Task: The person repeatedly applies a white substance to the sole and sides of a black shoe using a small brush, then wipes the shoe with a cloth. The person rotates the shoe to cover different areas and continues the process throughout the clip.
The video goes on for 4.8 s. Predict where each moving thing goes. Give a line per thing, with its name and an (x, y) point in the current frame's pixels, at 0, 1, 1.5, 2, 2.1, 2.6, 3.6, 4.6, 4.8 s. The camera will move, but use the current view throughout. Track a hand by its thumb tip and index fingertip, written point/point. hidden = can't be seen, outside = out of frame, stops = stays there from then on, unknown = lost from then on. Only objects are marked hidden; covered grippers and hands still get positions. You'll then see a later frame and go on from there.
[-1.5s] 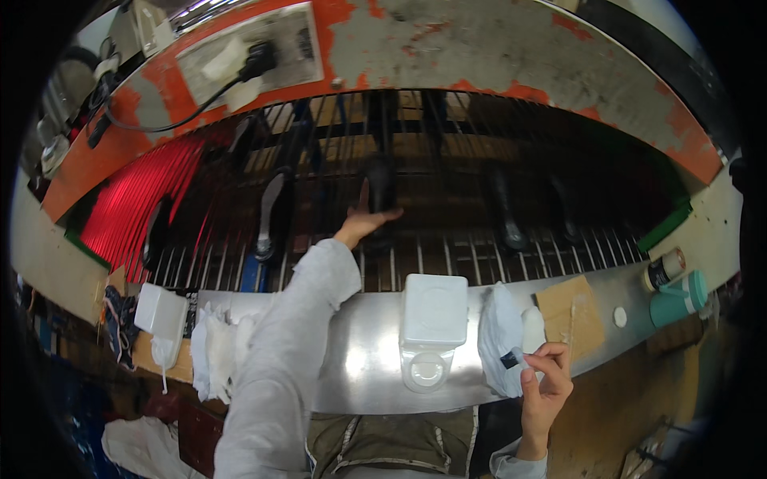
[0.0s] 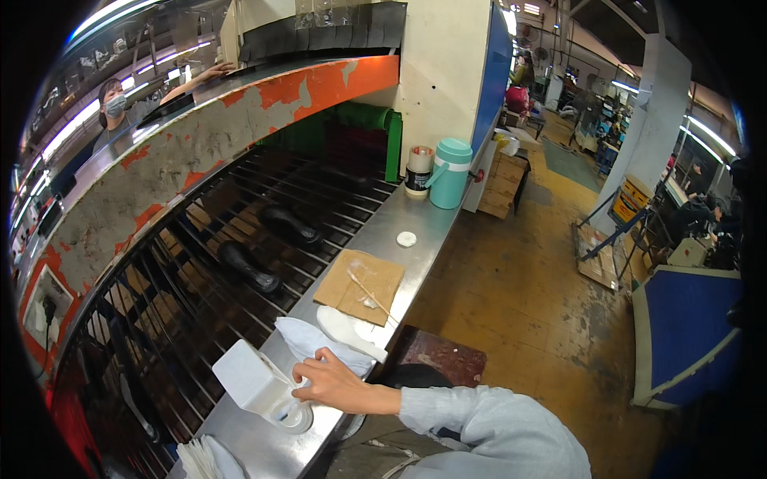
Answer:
small pale blue brush: (300, 389) (304, 395) (275, 387) (235, 447) (197, 402) (308, 424) (304, 393) (288, 458) (261, 467)
right hand: (309, 402)/(306, 397) (314, 396)/(307, 386) (285, 391)/(278, 381) (244, 436)/(213, 425) (230, 415)/(204, 399) (315, 430)/(300, 420) (318, 392)/(309, 383) (291, 461)/(267, 438) (269, 473)/(240, 448)

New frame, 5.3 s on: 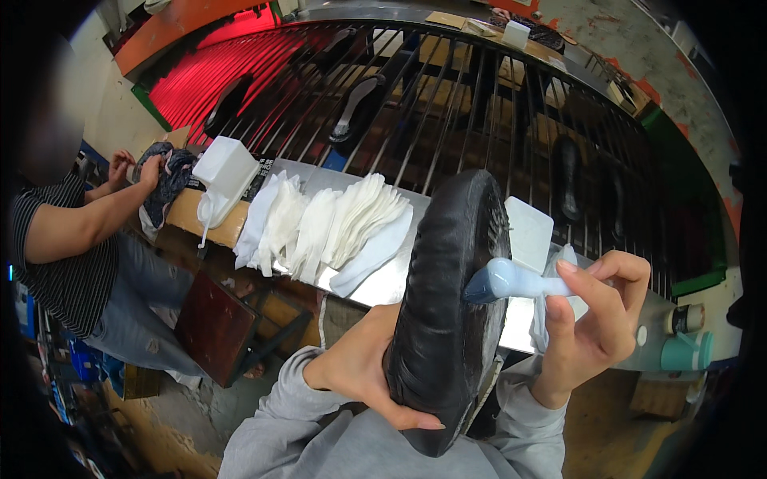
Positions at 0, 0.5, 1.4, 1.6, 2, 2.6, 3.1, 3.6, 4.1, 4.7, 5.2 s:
black shoe on a teal last: (451, 305) (458, 323) (451, 305) (443, 298) (418, 294) (384, 275) (367, 280) (378, 285) (394, 302) (401, 323) (399, 354)
small pale blue brush: (533, 284) (558, 288) (533, 364) (529, 367) (522, 372) (511, 331) (523, 404) (521, 377) (495, 334) (515, 381) (465, 349)
left hand: (431, 425)/(456, 340) (436, 433)/(463, 334) (421, 444)/(463, 322) (419, 440)/(454, 313) (391, 429)/(438, 327) (397, 425)/(425, 321) (352, 405)/(386, 303) (337, 339)/(377, 264) (349, 302)/(395, 257) (353, 276)/(408, 258) (403, 281)/(456, 292)
right hand: (519, 301)/(558, 266) (545, 294)/(587, 254) (530, 358)/(560, 313) (528, 362)/(557, 321) (516, 349)/(538, 313) (504, 338)/(534, 295) (504, 407)/(531, 366) (517, 377)/(537, 334) (513, 355)/(532, 307) (510, 390)/(526, 331) (468, 360)/(470, 304)

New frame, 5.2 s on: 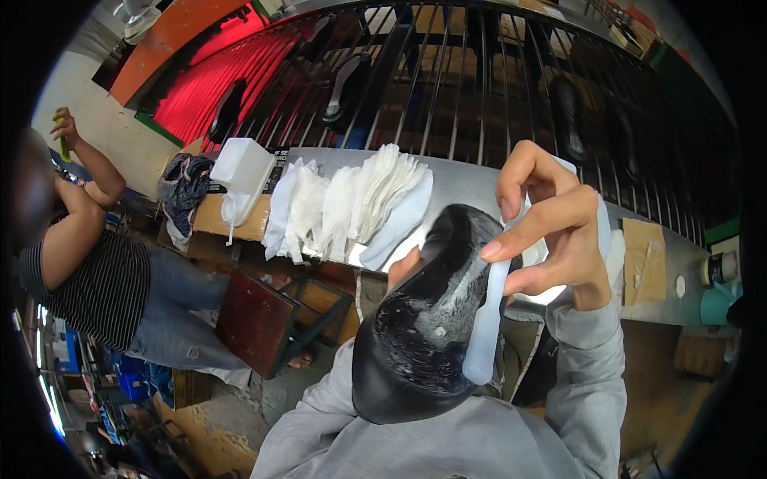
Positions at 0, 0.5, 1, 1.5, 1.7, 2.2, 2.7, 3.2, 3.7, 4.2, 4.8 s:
black shoe on a teal last: (429, 317) (427, 323) (428, 328) (368, 260) (272, 170) (388, 217) (424, 205) (469, 235) (476, 240) (431, 221) (413, 219)
small pale blue brush: (491, 302) (464, 301) (493, 293) (564, 241) (545, 257) (564, 252) (531, 253) (584, 180) (579, 295) (553, 354) (544, 266)
left hand: (425, 243)/(479, 246) (430, 244)/(494, 256) (420, 246)/(494, 255) (258, 304)/(281, 168) (217, 351)/(202, 162) (396, 203)/(294, 171) (455, 237)/(405, 264) (491, 288)/(478, 384) (494, 285)/(484, 370) (478, 250)/(445, 275) (460, 228)/(401, 219)
right hand: (496, 314)/(490, 253) (483, 310)/(474, 241) (500, 309)/(490, 246) (577, 255)/(588, 241) (558, 266)/(568, 257) (571, 264)/(576, 254) (525, 272)/(562, 227) (575, 213)/(621, 167) (561, 288)/(601, 230) (539, 323)/(569, 276) (535, 279)/(564, 230)

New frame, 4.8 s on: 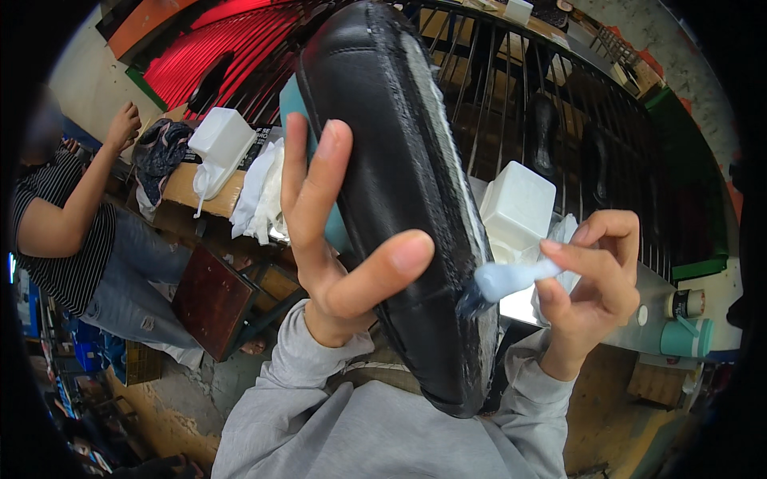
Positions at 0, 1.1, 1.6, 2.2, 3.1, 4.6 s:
black shoe on a teal last: (401, 210) (424, 239) (426, 259) (429, 262) (432, 290) (393, 330)
small pale blue brush: (521, 275) (533, 305) (530, 354) (537, 355) (515, 332) (411, 270)
left hand: (444, 227)/(393, 206) (450, 222)/(401, 158) (431, 222)/(374, 135) (429, 226)/(387, 137) (437, 275)/(414, 173) (397, 311)/(445, 260)
right hand: (511, 287)/(546, 243) (515, 306)/(548, 257) (512, 349)/(538, 309) (522, 348)/(551, 307) (502, 327)/(535, 277) (445, 281)/(447, 250)

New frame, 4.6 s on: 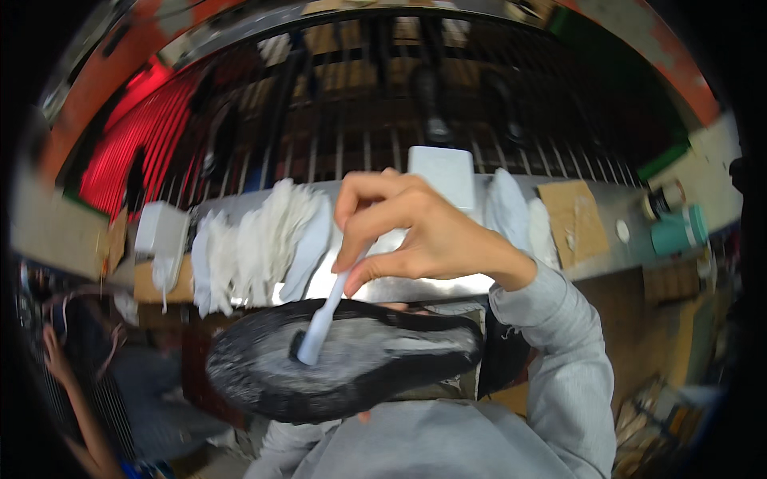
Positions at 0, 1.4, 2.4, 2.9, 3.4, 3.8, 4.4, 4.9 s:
black shoe on a teal last: (342, 359) (221, 294) (251, 292) (516, 255) (531, 248) (536, 226) (340, 164) (383, 212)
small pale blue brush: (332, 302) (515, 165) (564, 230) (578, 270) (672, 381) (653, 379) (536, 259) (684, 220)
white sole-shaped fabric piece: (542, 234) (542, 234) (549, 234) (555, 275) (637, 343) (631, 373) (404, 382) (366, 304)
left hand: (332, 344)/(372, 275) (216, 310)/(238, 236) (237, 296)/(272, 244) (489, 195)/(538, 213) (511, 198)/(546, 220) (493, 174)/(544, 192) (220, 199)/(306, 128) (268, 251)/(362, 175)
right hand: (368, 300)/(360, 270) (515, 180)/(523, 179) (551, 258)/(556, 257) (548, 286)/(552, 279) (639, 382)/(639, 381) (608, 382)/(617, 383) (430, 335)/(432, 288) (408, 219)/(438, 127)

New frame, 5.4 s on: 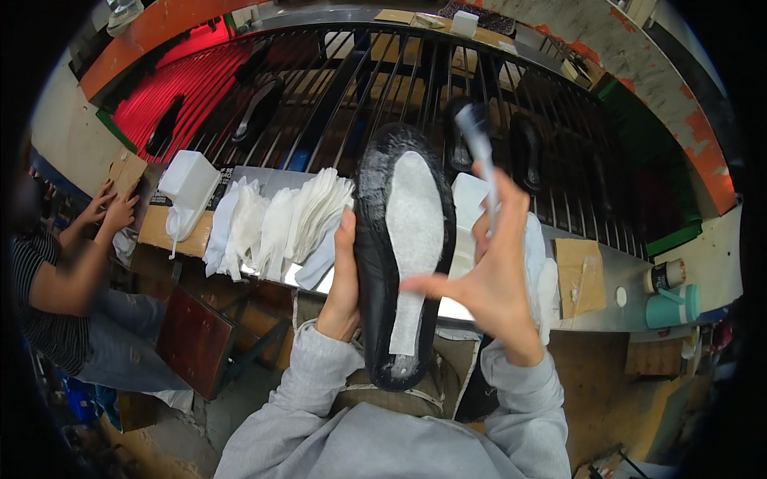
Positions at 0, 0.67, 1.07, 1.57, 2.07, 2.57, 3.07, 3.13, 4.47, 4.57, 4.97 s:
black shoe on a teal last: (405, 254) (337, 270) (354, 271) (400, 277) (412, 281) (347, 236) (336, 105) (330, 114) (365, 53) stops
small pale blue brush: (482, 156) (476, 279) (496, 272) (441, 280) (504, 193) (529, 294) (568, 284) (566, 280) (559, 279) (559, 279) (575, 304)
white sole-shaped fabric piece: (413, 245) (339, 250) (359, 256) (414, 280) (421, 289) (344, 211) (341, 95) (333, 100) (368, 44) stops
left hand: (336, 207)/(403, 203) (290, 223)/(342, 213) (295, 232)/(350, 222) (321, 261)/(374, 243) (330, 255)/(382, 242) (326, 189)/(370, 188) (313, 114)/(327, 114) (306, 118)/(318, 119) (351, 210)/(355, 175) (399, 180)/(401, 146) (441, 153)/(431, 125)
right hand: (403, 287)/(479, 169) (492, 292)/(494, 279) (509, 282)/(508, 274) (475, 274)/(483, 243) (511, 238)/(525, 206) (513, 302)/(521, 284) (560, 286)/(563, 275) (558, 284)/(560, 273) (553, 290)/(556, 281) (552, 291)/(555, 283) (568, 314)/(572, 307)

